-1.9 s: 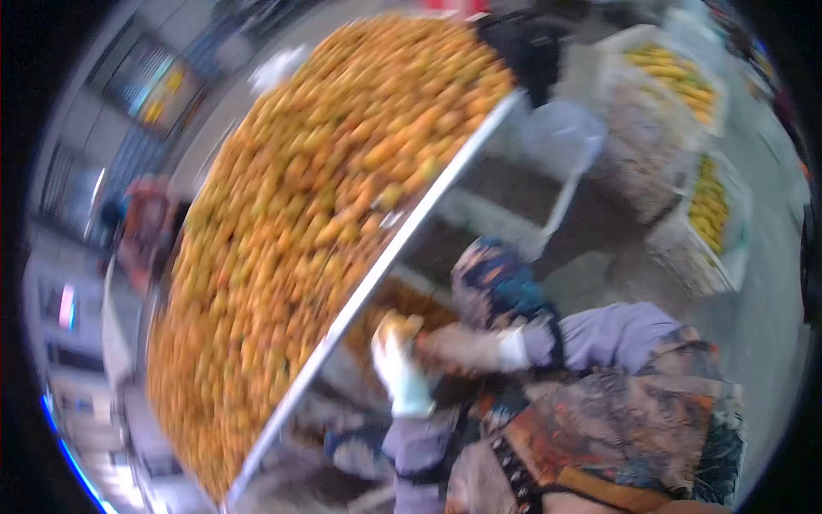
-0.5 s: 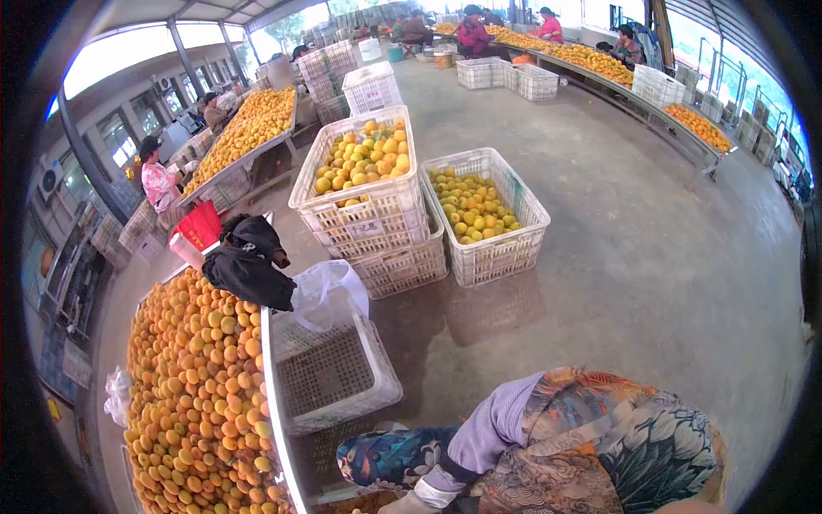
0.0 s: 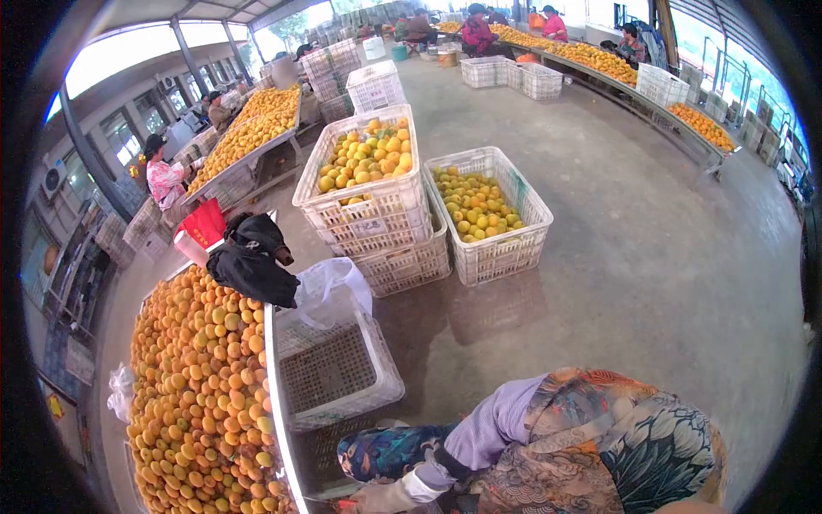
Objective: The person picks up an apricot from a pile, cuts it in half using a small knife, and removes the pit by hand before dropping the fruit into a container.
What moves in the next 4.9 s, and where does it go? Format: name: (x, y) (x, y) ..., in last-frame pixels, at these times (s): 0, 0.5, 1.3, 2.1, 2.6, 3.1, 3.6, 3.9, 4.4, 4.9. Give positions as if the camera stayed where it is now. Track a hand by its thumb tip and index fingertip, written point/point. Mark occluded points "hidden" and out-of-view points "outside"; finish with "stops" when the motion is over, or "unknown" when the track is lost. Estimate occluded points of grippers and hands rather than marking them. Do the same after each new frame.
small red-handled knife: hidden hidden outside outside outside outside (269, 508) (267, 479) (273, 494) (286, 509)

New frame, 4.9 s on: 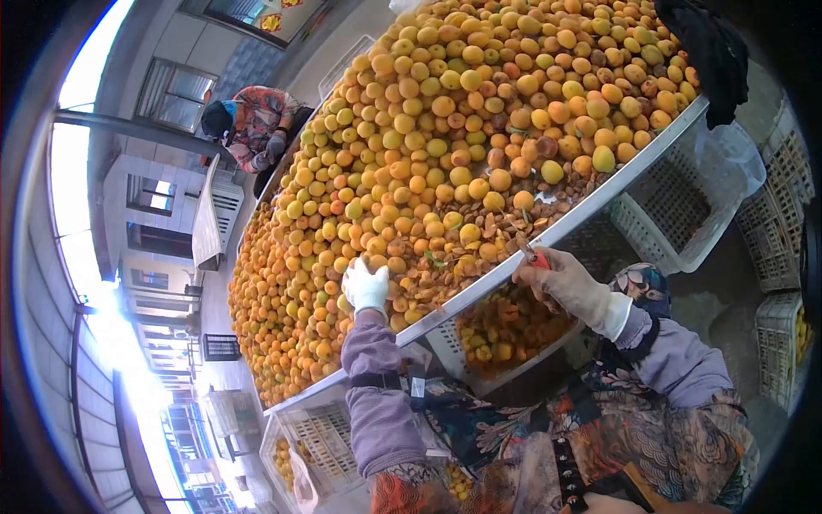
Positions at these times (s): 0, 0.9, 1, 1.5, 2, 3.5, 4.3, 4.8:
small red-handled knife: (533, 254) (503, 344) (503, 353) (499, 384) (508, 382) (524, 285) (486, 383) (494, 387)
orange apricot: (372, 263) (465, 349) (467, 357) (473, 377) (474, 370) (456, 372) (470, 378) (473, 382)
left hand: (385, 268)/(363, 257) (459, 366)/(457, 327) (458, 373)/(461, 332) (456, 396)/(466, 350) (448, 381)/(473, 351) (434, 378)/(463, 357) (457, 399)/(454, 351) (458, 402)/(457, 349)
right hand: (519, 271)/(523, 277) (515, 355)/(512, 369) (516, 363)/(513, 380) (508, 396)/(515, 413) (508, 400)/(521, 385) (519, 297)/(524, 303) (499, 395)/(516, 416) (504, 397)/(520, 420)

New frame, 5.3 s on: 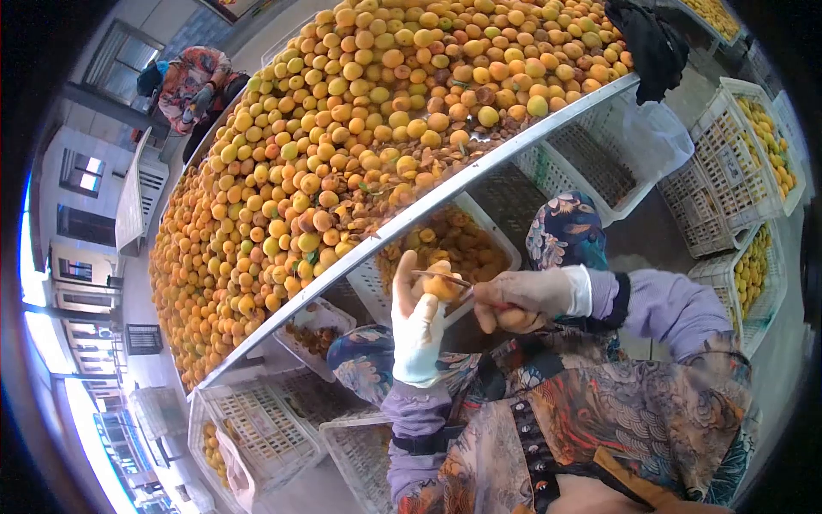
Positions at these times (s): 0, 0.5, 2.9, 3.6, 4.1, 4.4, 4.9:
small red-handled knife: (465, 284) hidden hidden hidden hidden hidden (482, 220)
orange apricot: (441, 284) (453, 272) hidden hidden hidden hidden (470, 254)
left hand: (430, 295)/(416, 256) (443, 282)/(434, 247) (488, 255)/(516, 247) (455, 263)/(481, 247) unknown
right hand: (477, 286)/(491, 327) (479, 285)/(489, 323) (563, 265)/(545, 265) (504, 250)/(489, 243) unknown

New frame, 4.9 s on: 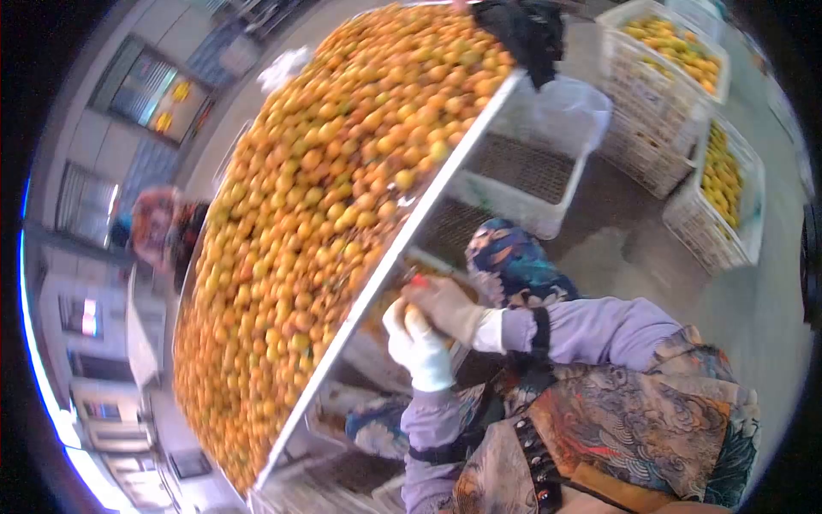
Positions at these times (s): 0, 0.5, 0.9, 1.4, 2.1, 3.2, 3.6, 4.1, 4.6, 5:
small red-handled knife: (415, 279) (375, 311) (369, 304) (364, 275) (387, 276) (420, 269) (414, 257) (408, 202) (391, 226) (393, 234)
orange apricot: (408, 312) (392, 338) (381, 355) (412, 361) (434, 356) (456, 348) (435, 343) hidden hidden hidden
orange apricot: hidden hidden hidden hidden hidden hidden hidden (308, 296) (306, 302) (291, 319)
left hand: (409, 310)/(406, 301) (386, 322)/(399, 311) (357, 361)/(385, 339) (376, 358)/(418, 347) (408, 347)/(435, 334) (458, 349)/(440, 332) (413, 337)/(435, 330) (310, 282)/(314, 284) (309, 292)/(302, 294) (296, 310)/(290, 309)
right hand: (402, 288)/(402, 296) (381, 323)/(392, 316) (372, 317)/(374, 309) (361, 293)/(373, 324) (381, 317)/(401, 328) (405, 281)/(423, 298) (398, 269)/(412, 292) (392, 211)/(403, 233) (382, 237)/(398, 257) (382, 248)/(397, 262)

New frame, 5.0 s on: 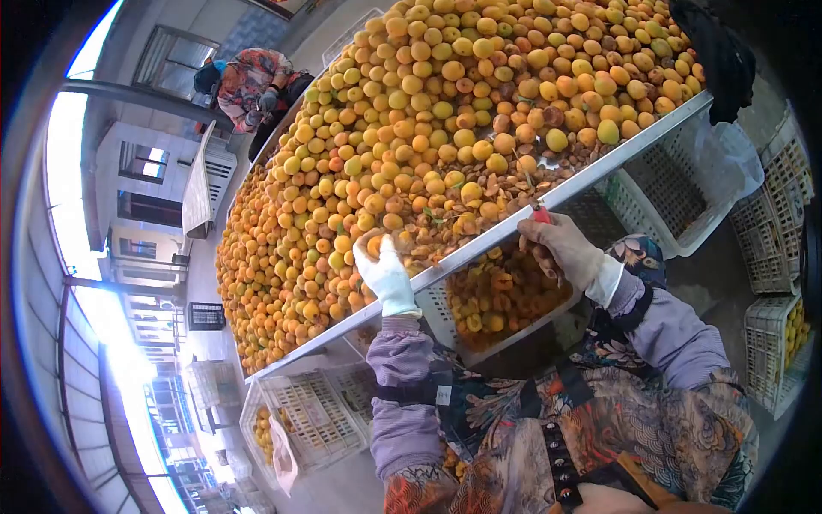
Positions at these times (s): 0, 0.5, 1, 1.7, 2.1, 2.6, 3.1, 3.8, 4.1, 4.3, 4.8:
small red-handled knife: (538, 209) (543, 205) (564, 194) (573, 193) (555, 196) (531, 232) (492, 322) (490, 328) (490, 321) (493, 324) (499, 330)
orange apricot: (375, 245) (384, 240) (463, 220) hidden hidden hidden hidden hidden hidden hidden hidden
yellow apricot: hidden hidden hidden (470, 150) (482, 154) (467, 235) (465, 314) (468, 322) (477, 313) stops
left hand: (385, 238)/(378, 233) (394, 234)/(390, 227) (471, 227)/(458, 207) (476, 152)/(465, 141) (492, 158)/(479, 145) (452, 242)/(453, 212) (446, 327)/(449, 285) (461, 332)/(465, 297) (464, 320)/(479, 295) (473, 325)/(483, 298) (476, 322)/(489, 302)
right hand: (520, 220)/(528, 242) (526, 214)/(531, 237) (547, 204)/(547, 229) (555, 202)/(557, 223) (548, 203)/(546, 215) (540, 231)/(527, 263) (500, 327)/(509, 355) (500, 334)/(504, 364) (500, 332)/(498, 360) (504, 329)/(506, 362) (506, 329)/(506, 365)

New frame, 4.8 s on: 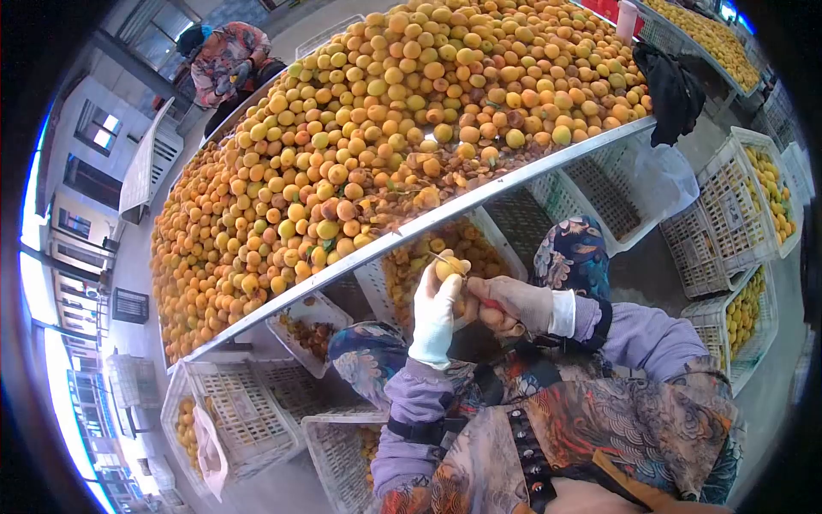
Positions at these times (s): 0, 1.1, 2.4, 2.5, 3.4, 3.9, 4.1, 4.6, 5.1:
small red-handled knife: (467, 280) hidden hidden hidden (451, 233) (463, 206) (477, 202) (497, 218) (506, 204)
yellow apricot: (450, 269) (451, 269) (456, 279) (462, 278) (429, 274) (427, 293) (442, 296) (470, 298) (474, 296)
left hand: (445, 272)/(454, 259) (437, 266)/(458, 262) (461, 288)/(433, 269) (470, 287)/(441, 271) (401, 264)/(438, 266) (401, 283)/(438, 275) (413, 285)/(453, 279) (446, 283)/(477, 289) (447, 279)/(472, 283)
right hand: (475, 278)/(473, 318) (468, 290)/(466, 317) (482, 246)/(466, 259) (475, 247)/(457, 260) (439, 252)/(442, 260) (450, 225)/(448, 232) (469, 212)/(458, 250) (466, 228)/(476, 262) (481, 213)/(484, 243)

